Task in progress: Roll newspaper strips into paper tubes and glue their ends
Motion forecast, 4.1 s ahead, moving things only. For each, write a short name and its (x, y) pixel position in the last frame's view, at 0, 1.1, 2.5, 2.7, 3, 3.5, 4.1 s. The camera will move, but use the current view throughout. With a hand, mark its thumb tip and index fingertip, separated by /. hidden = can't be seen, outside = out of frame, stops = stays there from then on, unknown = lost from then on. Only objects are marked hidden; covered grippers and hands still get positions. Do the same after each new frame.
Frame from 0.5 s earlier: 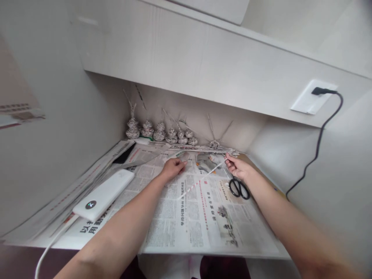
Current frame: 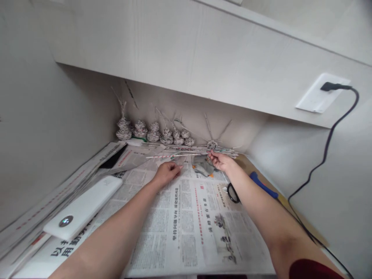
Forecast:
rolled newspaper tube: (189, 154) (200, 149) hidden hidden hidden hidden hidden
long newspaper strip: hidden (169, 158) (187, 160) (189, 166) (192, 178) (187, 185) (190, 189)
left hand: (182, 167)/(178, 174) (182, 166)/(179, 174) (180, 158)/(177, 161) (179, 157)/(178, 166) (187, 163)/(189, 166) (184, 161)/(182, 162) (174, 153)/(174, 155)
right hand: (211, 151)/(210, 151) (207, 149)/(207, 146) (191, 154)/(193, 155) unknown

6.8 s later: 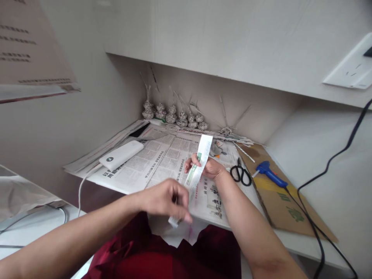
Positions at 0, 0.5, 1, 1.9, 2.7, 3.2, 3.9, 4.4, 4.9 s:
long newspaper strip: (190, 186) (185, 193) (190, 187) stops
small grey cloth: (216, 149) (216, 149) (216, 149) (209, 143) (205, 147) (207, 148) (205, 149) stops
left hand: (189, 218)/(185, 216) (198, 150)/(196, 154) (197, 147)/(199, 148) (200, 155)/(201, 159) (200, 155)/(201, 158) (198, 155)/(200, 155) (199, 153)/(200, 154) stops
right hand: (195, 162)/(201, 166) (188, 165)/(189, 168) (211, 150)/(211, 151) (218, 146)/(219, 137) (210, 151)/(208, 151) (212, 145)/(218, 145) (208, 149)/(207, 149) (211, 148)/(209, 151) (207, 149)/(206, 148)

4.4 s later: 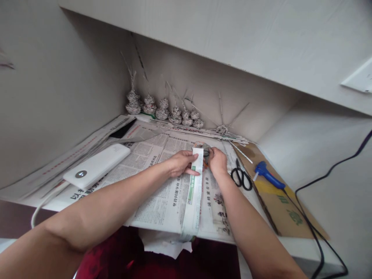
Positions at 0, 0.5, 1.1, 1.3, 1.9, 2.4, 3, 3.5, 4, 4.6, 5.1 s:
long newspaper strip: (193, 201) (194, 202) (195, 199) (195, 199) (193, 201) (191, 202) (191, 196) (189, 197) (192, 196) (176, 198) (175, 195)
small grey cloth: (206, 153) (207, 154) (206, 153) (207, 151) (207, 152) (208, 151) (211, 146) stops
left hand: (200, 155)/(203, 159) (200, 157)/(204, 160) (197, 151)/(204, 154) (197, 150)/(204, 153) (198, 152)/(202, 155) (200, 153)/(203, 154) (199, 150)/(201, 153) (199, 149)/(201, 154) (195, 144)/(199, 147) (197, 148)/(201, 152) (198, 150)/(200, 153)
right hand: (211, 149)/(208, 152) (207, 151)/(205, 149) (209, 150)/(206, 150) (210, 151)/(206, 146) (211, 149)/(209, 148) (208, 148)/(201, 148) (203, 152)/(197, 152) (200, 153)/(197, 157) (199, 161)/(195, 167) (198, 189)/(184, 189) (205, 153)/(201, 156)

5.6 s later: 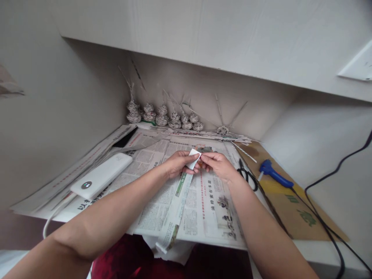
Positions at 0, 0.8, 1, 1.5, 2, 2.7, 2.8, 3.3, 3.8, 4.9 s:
left hand: (200, 155)/(202, 161) (201, 158)/(202, 162) (201, 157)/(201, 162) (202, 158)/(202, 163) (202, 159)/(203, 163) (204, 160)/(204, 165) (203, 160)/(203, 164) (202, 161)/(203, 165) (202, 163)/(202, 165) (203, 164)/(202, 166)
right hand: (201, 157)/(196, 159) (200, 158)/(196, 158) (200, 158)/(196, 158) (201, 157)/(197, 159) (202, 156)/(199, 157) (201, 154)/(203, 159) (202, 153)/(204, 159) (202, 156)/(199, 158) stops

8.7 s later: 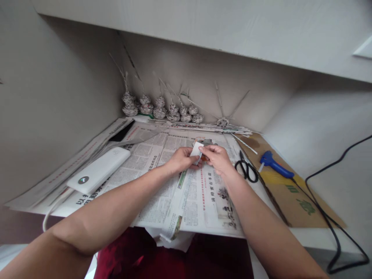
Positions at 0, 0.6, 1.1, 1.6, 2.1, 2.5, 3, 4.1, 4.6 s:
left hand: (203, 158)/(203, 157) (204, 156)/(203, 158) (203, 156)/(203, 157) (202, 160)/(203, 159) (206, 159)/(203, 157) (205, 154)/(202, 157) (204, 155)/(202, 160) (206, 155)/(203, 163) (207, 158)/(205, 165)

